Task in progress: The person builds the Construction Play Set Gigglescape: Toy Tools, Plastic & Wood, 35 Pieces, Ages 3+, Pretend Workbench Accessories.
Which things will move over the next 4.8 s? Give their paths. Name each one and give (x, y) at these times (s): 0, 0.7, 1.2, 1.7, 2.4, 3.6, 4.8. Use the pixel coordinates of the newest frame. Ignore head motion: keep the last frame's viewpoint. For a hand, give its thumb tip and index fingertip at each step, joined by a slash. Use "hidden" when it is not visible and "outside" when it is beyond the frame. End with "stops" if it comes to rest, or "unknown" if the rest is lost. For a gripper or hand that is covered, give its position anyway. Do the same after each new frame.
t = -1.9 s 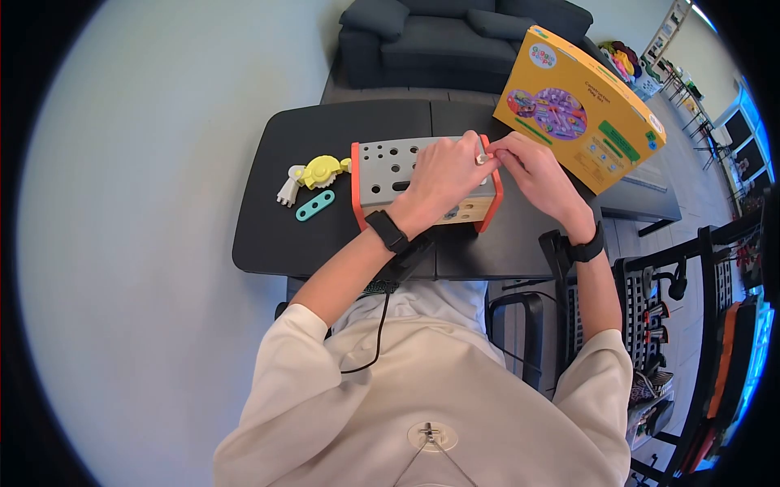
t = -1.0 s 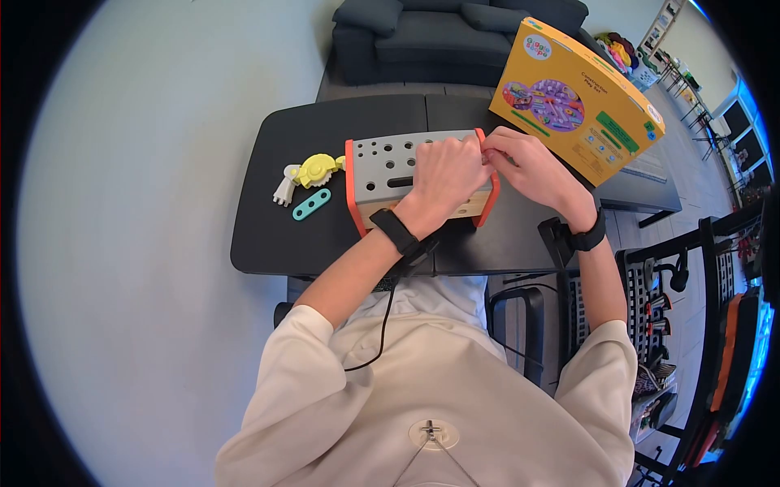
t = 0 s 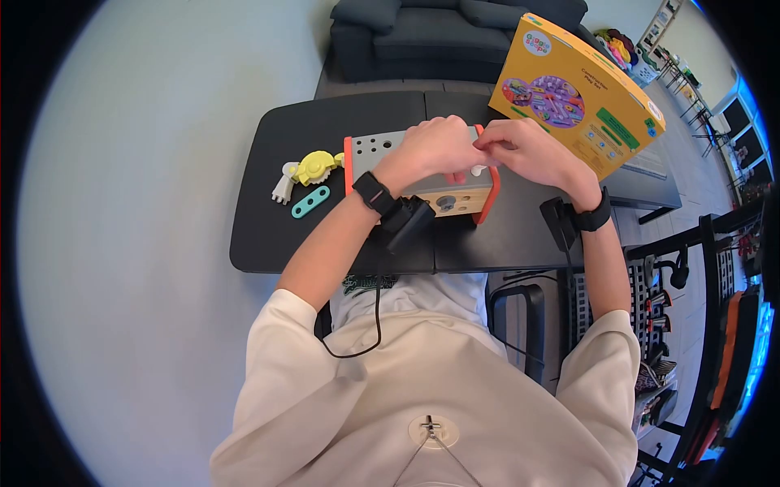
left hand: (487, 158)/(462, 169) (500, 160)/(463, 171) (485, 165)/(460, 157) (479, 162)/(484, 147) (480, 165)/(489, 118) (476, 180)/(485, 119) (479, 177)/(491, 116)
right hand: (494, 148)/(483, 145) (508, 153)/(485, 147) (503, 156)/(489, 152) (492, 158)/(488, 152) (481, 146)/(504, 152) (480, 159)/(480, 150) (481, 155)/(493, 154)

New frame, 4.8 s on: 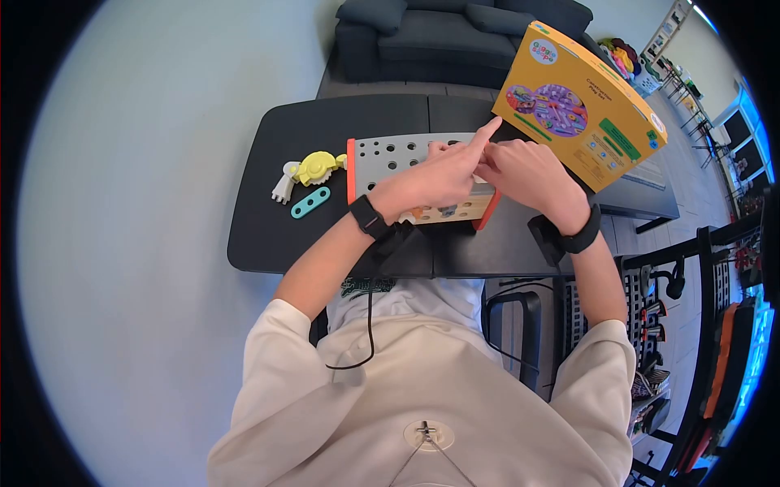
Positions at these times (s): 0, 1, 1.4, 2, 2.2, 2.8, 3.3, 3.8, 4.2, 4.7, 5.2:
left hand: (481, 184)/(495, 124) (479, 179)/(488, 115) (475, 181)/(484, 116) (472, 177)/(488, 120) (471, 172)/(488, 121) (478, 185)/(489, 130) (474, 182)/(486, 129) (478, 188)/(488, 132) (463, 185)/(487, 131) (465, 184)/(482, 129) (300, 164)/(306, 159)
right hand: (484, 162)/(496, 161) (480, 159)/(500, 167) (477, 164)/(494, 170) (471, 162)/(490, 165) (480, 165)/(492, 159) (478, 167)/(494, 172) (478, 166)/(490, 162) (483, 172)/(492, 164) (475, 173)/(480, 156) (469, 175)/(485, 168) (470, 177)/(486, 176)

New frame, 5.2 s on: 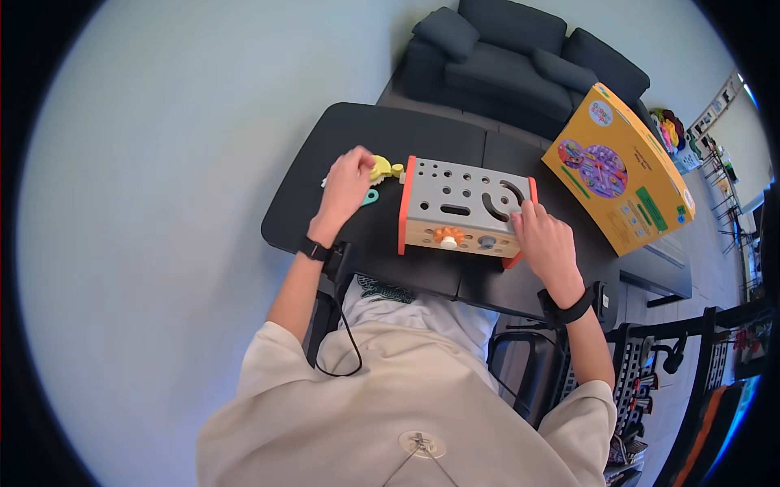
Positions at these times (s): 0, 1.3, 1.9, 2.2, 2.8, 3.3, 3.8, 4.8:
teal three-hole plank: (369, 196) (425, 202) stops
yellow toy circular saw with gray arm: (379, 169) (379, 169) (379, 169) (368, 170) (409, 109) (437, 149) (431, 157) (405, 140)
toy workbench with gray top and orange sides: (466, 208) (466, 208) (466, 208) (466, 208) (466, 208) (466, 208) (466, 208) (451, 192)
left hand: (364, 161)/(370, 158) (408, 202)/(419, 173) (348, 182)/(331, 153) (343, 177)/(335, 154) (410, 133)/(406, 94) (429, 151)/(437, 119) (430, 155)/(437, 123) (406, 145)/(415, 110)
right hand: (515, 213)/(529, 216) (446, 223)/(449, 199) (446, 223)/(448, 198) (445, 223)/(448, 197) (479, 184)/(480, 167) (453, 172)/(455, 162) (439, 166)/(446, 158) (525, 189)/(526, 172)

